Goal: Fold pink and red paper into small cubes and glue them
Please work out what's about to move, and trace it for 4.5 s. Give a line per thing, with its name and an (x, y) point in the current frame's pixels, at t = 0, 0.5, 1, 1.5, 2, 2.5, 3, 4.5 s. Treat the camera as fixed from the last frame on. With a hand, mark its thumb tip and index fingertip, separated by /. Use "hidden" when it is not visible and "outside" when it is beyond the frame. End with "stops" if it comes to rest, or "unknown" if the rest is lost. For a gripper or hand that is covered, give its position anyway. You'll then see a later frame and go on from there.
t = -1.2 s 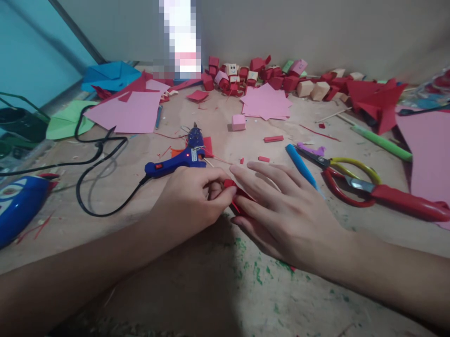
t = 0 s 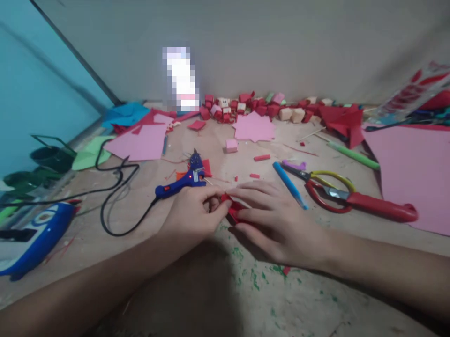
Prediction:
red folded paper box: (231, 209) (241, 219) (251, 216) (250, 217) (242, 219) (247, 220) (244, 225) (240, 207)
left hand: (229, 202)/(228, 208) (240, 201)/(237, 208) (242, 202)/(238, 199) (242, 203)/(240, 202) (232, 198)/(235, 197) (231, 202)/(234, 203) (234, 204)/(236, 204) (235, 210)/(234, 214)
right hand: (242, 222)/(233, 219) (240, 205)/(239, 204) (247, 201)/(244, 199) (247, 201)/(245, 199) (246, 201)/(240, 198) (247, 199)/(244, 200) (243, 204)/(239, 202) (234, 217)/(227, 207)

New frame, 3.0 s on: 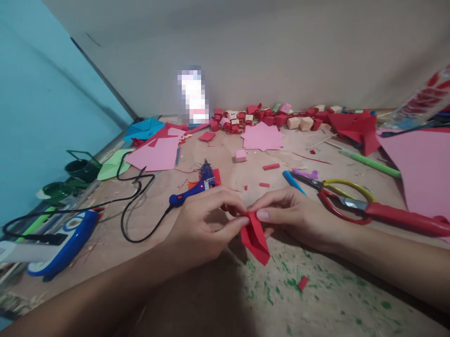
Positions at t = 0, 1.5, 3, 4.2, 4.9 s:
red folded paper box: (255, 237) (250, 218) (243, 198) (246, 202) (243, 211)
left hand: (245, 215)/(247, 215) (245, 221)/(245, 225) (239, 203)/(237, 210) (249, 213)/(247, 216) (246, 214)/(249, 211)
right hand: (254, 215)/(249, 214) (245, 228)/(238, 218) (245, 213)/(256, 209) (250, 207)/(251, 210) (242, 216)/(252, 217)

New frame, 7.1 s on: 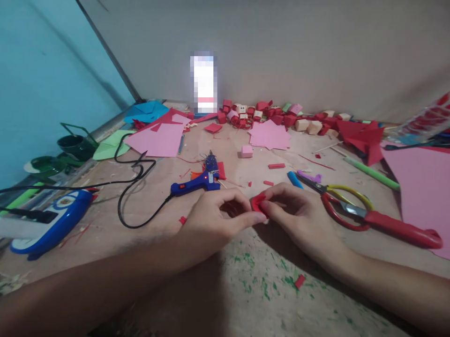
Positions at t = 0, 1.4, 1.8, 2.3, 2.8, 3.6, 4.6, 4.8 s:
red folded paper box: (259, 204) (257, 206) (259, 203) (256, 206) (258, 209) (258, 215) (273, 192) (271, 196)
left hand: (265, 215)/(254, 217) (252, 209)/(250, 211) (254, 208)/(259, 212) (253, 209)/(251, 208) (248, 205)/(251, 207) (248, 207)/(256, 212) (266, 187)/(272, 190) (266, 192)/(274, 194)
right hand: (260, 202)/(261, 205) (258, 203)/(260, 207) (260, 201)/(259, 206) (261, 202)/(257, 205) (263, 207)/(262, 199) (256, 213)/(258, 209) (275, 196)/(271, 190) (271, 203)/(267, 192)

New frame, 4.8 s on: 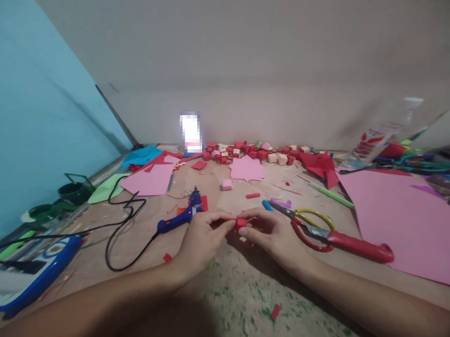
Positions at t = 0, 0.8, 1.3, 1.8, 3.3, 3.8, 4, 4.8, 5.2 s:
red folded paper box: (241, 225) (240, 221) (236, 226) (235, 230) (231, 248) (231, 245) (230, 253) (235, 240) (234, 240)
left hand: (237, 221)/(244, 223) (233, 224)/(238, 225) (230, 227)/(231, 229) (230, 229)/(234, 227) (227, 246)/(229, 250) (228, 241)/(235, 253) (226, 243)/(236, 255) (235, 245)/(238, 247) (234, 248)/(238, 250)
right hand: (237, 231)/(238, 221) (241, 225)/(242, 216) (235, 230)/(235, 220) (232, 236)/(232, 222) (226, 256)/(227, 244) (231, 250)/(229, 240) (229, 247)/(228, 239) (238, 235)/(234, 233) (233, 243)/(230, 237)

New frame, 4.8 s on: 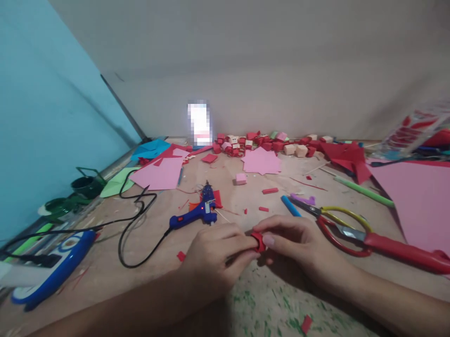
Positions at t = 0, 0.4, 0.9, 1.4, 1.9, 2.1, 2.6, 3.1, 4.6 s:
red folded paper box: (258, 242) (258, 242) (259, 238) (259, 240) (261, 252) (262, 254) (263, 255) (262, 256) (250, 235)
left hand: (257, 247)/(261, 250) (256, 251)/(261, 253) (257, 251)/(250, 244) (253, 245)/(255, 238) (259, 257)/(265, 253) (260, 263)/(267, 256) (261, 263)/(265, 255) (260, 261)/(265, 257) (249, 240)/(252, 231)
right hand: (263, 237)/(256, 234) (257, 247)/(252, 239) (263, 249)/(254, 228) (259, 250)/(254, 231) (255, 249)/(249, 260) (257, 251)/(253, 265) (260, 257)/(256, 270) (258, 256)/(255, 274) (255, 242)/(247, 227)

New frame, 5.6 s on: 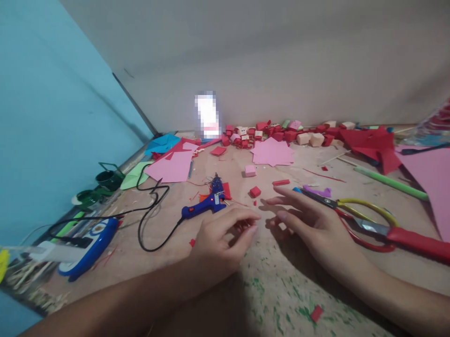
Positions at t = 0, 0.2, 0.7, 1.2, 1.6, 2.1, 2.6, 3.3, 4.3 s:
pink rectangular paper sheet: (178, 167) (178, 167) (180, 163) (181, 166) (181, 166) (238, 220) (260, 300) (276, 296) (276, 296)
red utility knife: (413, 242) (413, 242) (413, 242) (413, 242) (413, 242) (413, 242) (421, 253) (297, 289) (297, 283)
left hand: (254, 227)/(264, 223) (228, 182)/(230, 171) (188, 179)/(185, 173) (181, 175)/(182, 164) (183, 177)/(185, 165) (214, 252)/(234, 222) outside/(259, 326) outside (264, 317)/(260, 237)
right hand: (276, 209)/(272, 189) (272, 215)/(266, 203) (276, 220)/(266, 213) (276, 222)/(264, 220) (274, 222)/(263, 223) (343, 245)/(319, 231) (412, 261)/(391, 242) (307, 296)/(279, 278) (306, 289)/(280, 274)

